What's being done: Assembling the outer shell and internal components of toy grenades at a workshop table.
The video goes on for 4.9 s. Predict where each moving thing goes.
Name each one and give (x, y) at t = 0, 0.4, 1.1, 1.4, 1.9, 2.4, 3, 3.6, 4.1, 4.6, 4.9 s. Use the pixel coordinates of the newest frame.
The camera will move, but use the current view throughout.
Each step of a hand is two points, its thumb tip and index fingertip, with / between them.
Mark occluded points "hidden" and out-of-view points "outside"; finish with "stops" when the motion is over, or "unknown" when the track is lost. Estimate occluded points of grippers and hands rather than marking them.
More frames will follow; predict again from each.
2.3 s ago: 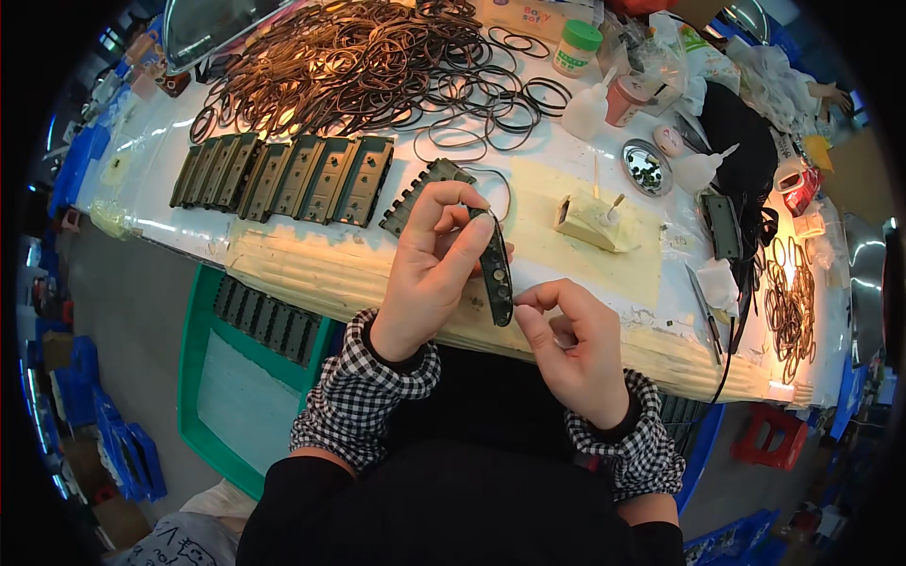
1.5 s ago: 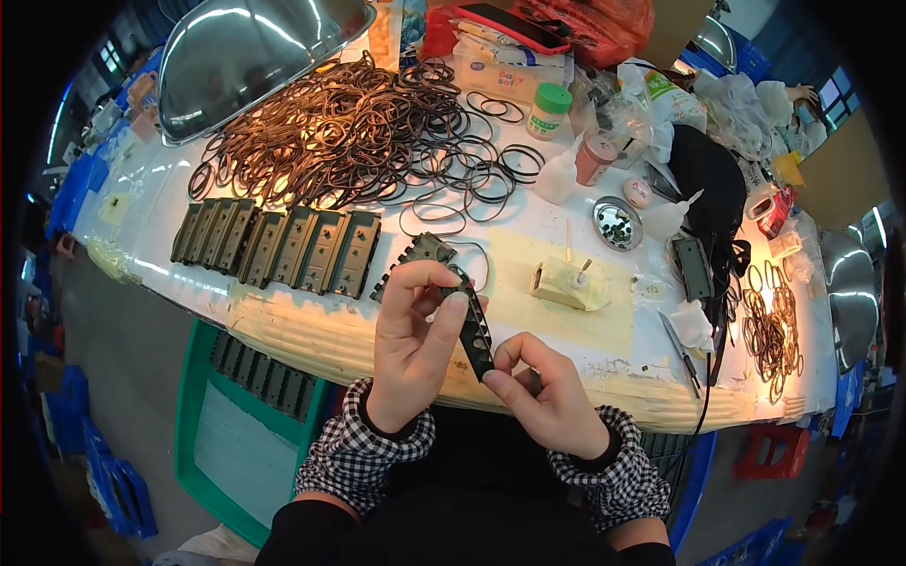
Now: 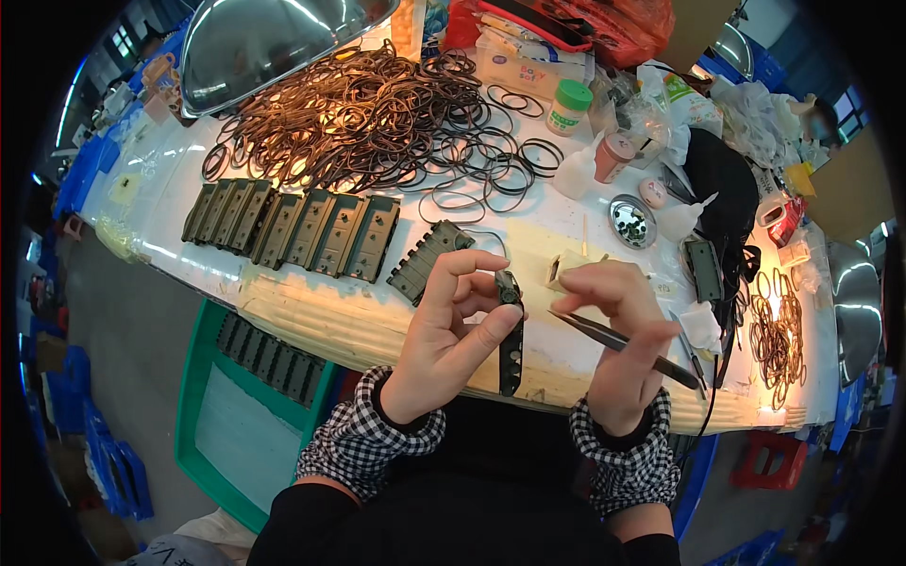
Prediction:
dark green plastic toy shell with black band: (510, 333) (516, 337) (518, 338) (516, 339) (524, 345) (547, 330) (548, 339) (548, 340) (546, 340) (545, 334) (545, 327)
metal tweezers: (626, 348) (584, 346) (591, 356) (587, 353) (583, 385) (624, 293) (638, 310) (631, 312) (637, 310) (645, 310) (635, 305)
thin glue applicator needle: (603, 260) (603, 260) (603, 260) (603, 260) (603, 260) (591, 257) (579, 287) (574, 287) (577, 286) (615, 264) (606, 264)
left hand: (509, 316)/(499, 264) (512, 314)/(503, 269) (508, 313)/(501, 268) (506, 312)/(498, 269) (519, 319)/(525, 288) (547, 309)/(552, 271) (552, 318)/(562, 284) (550, 319)/(561, 285) (550, 317)/(559, 284) (550, 314)/(557, 274) (548, 306)/(556, 270)
right hand: (675, 326)/(574, 280) (541, 346)/(551, 299) (536, 342)/(548, 304) (533, 337)/(545, 302) (543, 351)/(547, 325) (603, 267)/(613, 256) (609, 270)/(601, 273) (597, 275)/(595, 276) (615, 268)/(602, 277) (625, 262)/(633, 263) (619, 268)/(628, 250)

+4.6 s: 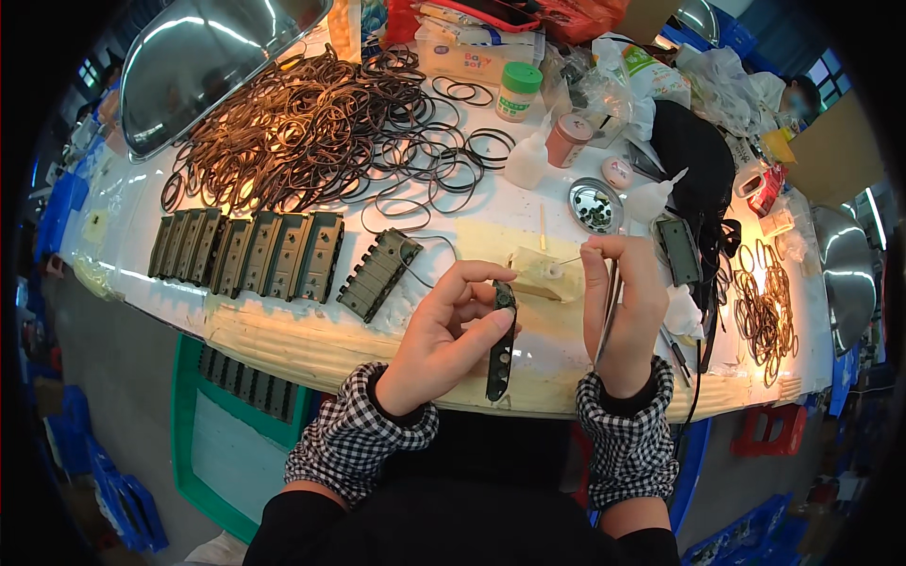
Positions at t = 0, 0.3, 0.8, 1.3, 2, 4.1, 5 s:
dark green plastic toy shell with black band: (501, 341) (501, 333) (505, 355) (489, 341) (487, 350) hidden (474, 321)
metal tweezers: (610, 306) (598, 301) (589, 347) (577, 347) (566, 354) (594, 334) (595, 316)
thin glue applicator needle: (572, 259) (562, 260) (562, 260) (562, 260) (562, 260) (537, 313) (554, 260)
left hand: (505, 320)/(510, 276) (501, 312)/(508, 271) (495, 353)/(507, 336) (491, 350)/(495, 321) (487, 363)/(488, 338) unknown
right hand: (585, 255)/(594, 255) (578, 262)/(586, 242) (533, 343)/(533, 326) (529, 333)/(529, 324) (510, 357)/(515, 333) (546, 310)/(548, 305) (570, 276)/(578, 253)

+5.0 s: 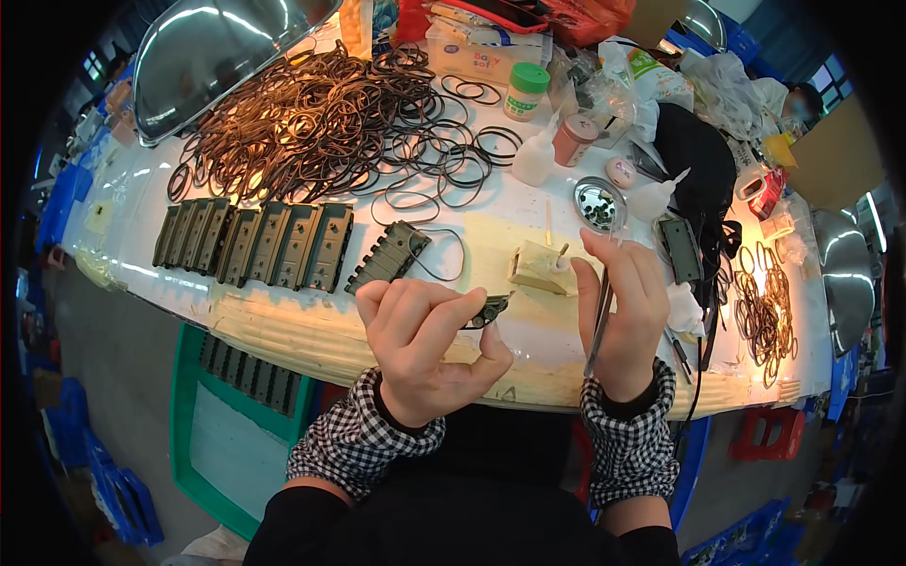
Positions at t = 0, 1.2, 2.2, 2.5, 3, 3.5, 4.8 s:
dark green plastic toy shell with black band: (481, 311) (478, 307) (481, 309) (481, 311) (491, 319) (494, 318) (503, 336)
metal tweezers: (600, 308) (595, 361) (594, 353) (591, 358) (591, 386) (568, 335) (573, 316)
left hand: (476, 332)/(477, 299) (485, 325)/(480, 300) (484, 327)/(483, 303) (486, 328)/(489, 309) (490, 338)/(496, 318) (490, 337)/(493, 308) (497, 329)/(498, 312)
right hand: (576, 270)/(584, 247) (530, 359)/(542, 325) (529, 347)/(538, 318) (524, 347)/(533, 325) (524, 372)/(532, 349) (524, 335)/(533, 322) (523, 323)/(541, 311)

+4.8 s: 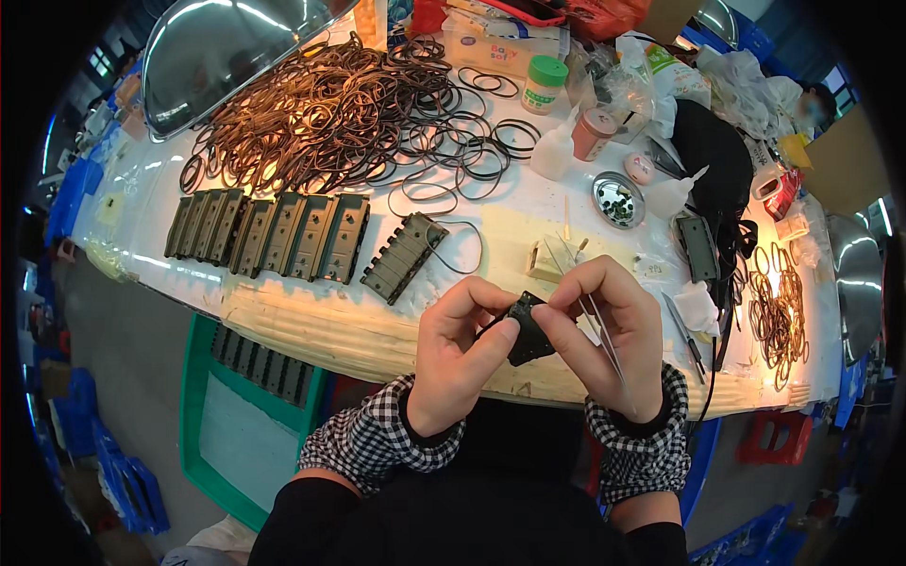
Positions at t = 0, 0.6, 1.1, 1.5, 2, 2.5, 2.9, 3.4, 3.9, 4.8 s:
dark green plastic toy shell with black band: (521, 330) (515, 331) (544, 307) (454, 248) (484, 271) (503, 294) (520, 286) (451, 284) (256, 227) (254, 228)
metal tweezers: (592, 311) (589, 327) (654, 307) (620, 298) (570, 324) (579, 313) (580, 315) (566, 325) (551, 322) (550, 347)
left hand: (515, 323)/(516, 306) (509, 326)/(505, 309) (522, 341)/(522, 292) (452, 279)/(459, 266) (475, 292)/(494, 280) (495, 299)/(483, 251) (489, 306)/(481, 269) (418, 316)/(435, 285) (241, 259)/(237, 246) (413, 279)/(386, 268)
right hand: (541, 317)/(560, 306) (534, 320)/(553, 309) (607, 287)/(627, 275) (568, 273)/(581, 268) (511, 301)/(538, 303) (512, 317)/(545, 320) (537, 309)/(556, 319) (512, 340)/(548, 340) (498, 342)/(533, 338) (491, 359)/(528, 349)

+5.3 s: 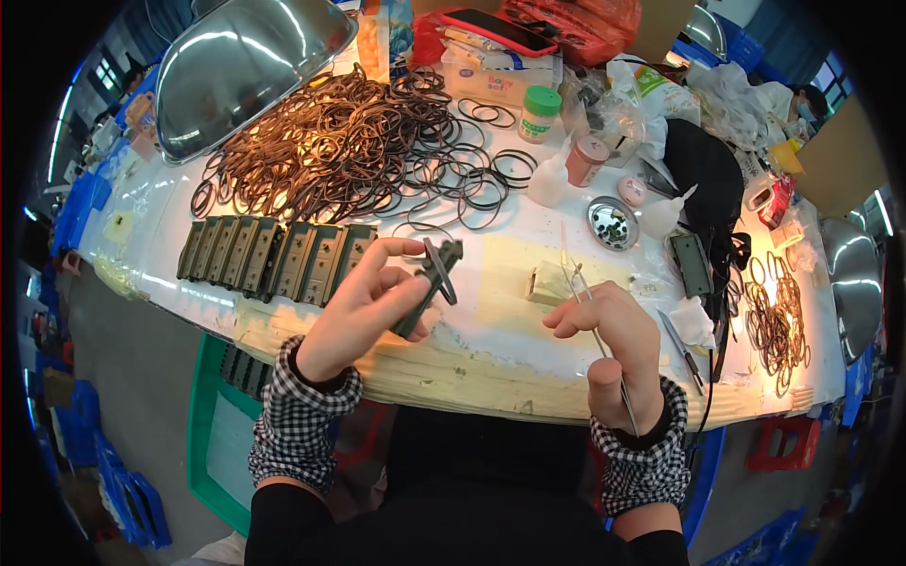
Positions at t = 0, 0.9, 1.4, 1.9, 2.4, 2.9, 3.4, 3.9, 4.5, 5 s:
dark green plastic toy shell: (428, 287) (379, 255) (428, 289) (415, 305) (433, 320) (516, 362) (440, 345) (451, 343) (475, 321) (471, 327)
metal tweezers: (600, 344) (588, 355) (686, 388) (680, 369) (674, 351) (668, 334) (620, 303) (610, 322) (584, 304) (560, 311)
black rubber band loop: (440, 272) (399, 316) hidden hidden hidden hidden hidden hidden hidden hidden
black rubber band loop: hidden hidden hidden hidden hidden (571, 357) (511, 325) (516, 323) (474, 324) (465, 317)
left hand: (420, 282)/(424, 256) (356, 272)/(383, 206) (419, 293)/(436, 244) (398, 332)/(434, 256) (405, 298)/(437, 262) (501, 366)/(542, 343) (411, 321)/(482, 289) (430, 328)/(483, 294) (471, 315)/(483, 279) (467, 319)/(482, 288)
right hand: (582, 381)/(569, 330) (540, 393)/(553, 340) (630, 337)/(634, 312) (784, 280)/(784, 280) (774, 273)/(775, 276) (601, 354)/(589, 353) (552, 312)/(535, 322) (548, 320)/(538, 315) (508, 291)/(516, 278) (500, 302)/(510, 295)

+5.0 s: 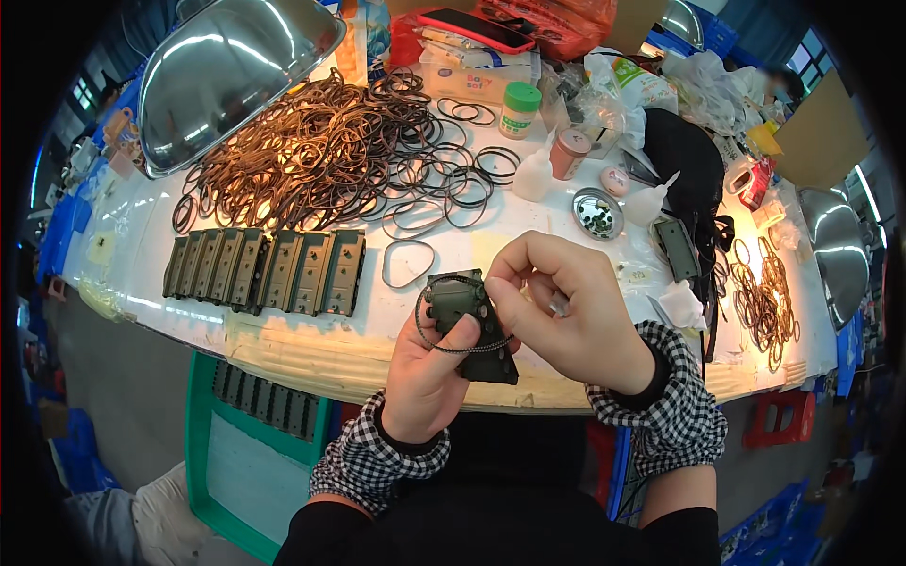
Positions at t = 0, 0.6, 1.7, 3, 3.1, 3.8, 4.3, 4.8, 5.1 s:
dark green plastic toy shell: (470, 325) (475, 322) (487, 330) (477, 314) (479, 310) (486, 328) (499, 335) (491, 335) (498, 344)
metal tweezers: (558, 303) (585, 313) (578, 334) (563, 369) (581, 352) (600, 352) (601, 354) (589, 369) (602, 359)
black rubber band loop: (463, 316) (478, 312) (475, 303) (498, 312) (491, 311) (520, 311) (526, 312) (521, 320) (524, 326)
left hand: (465, 318)/(477, 285) (473, 320)/(480, 286) (485, 310)/(502, 290) (485, 308)/(493, 289) (480, 306)/(488, 285) (477, 311)/(492, 279) (475, 313)/(501, 284) (483, 320)/(499, 283) (495, 329)/(509, 291)
right hand: (497, 298)/(506, 291) (511, 297)/(510, 280) (518, 307)/(521, 295) (515, 326)/(516, 313) (518, 324)/(518, 309) (524, 329)/(528, 318) (544, 314)/(541, 318) (530, 330)/(532, 325) (533, 331)/(534, 335)

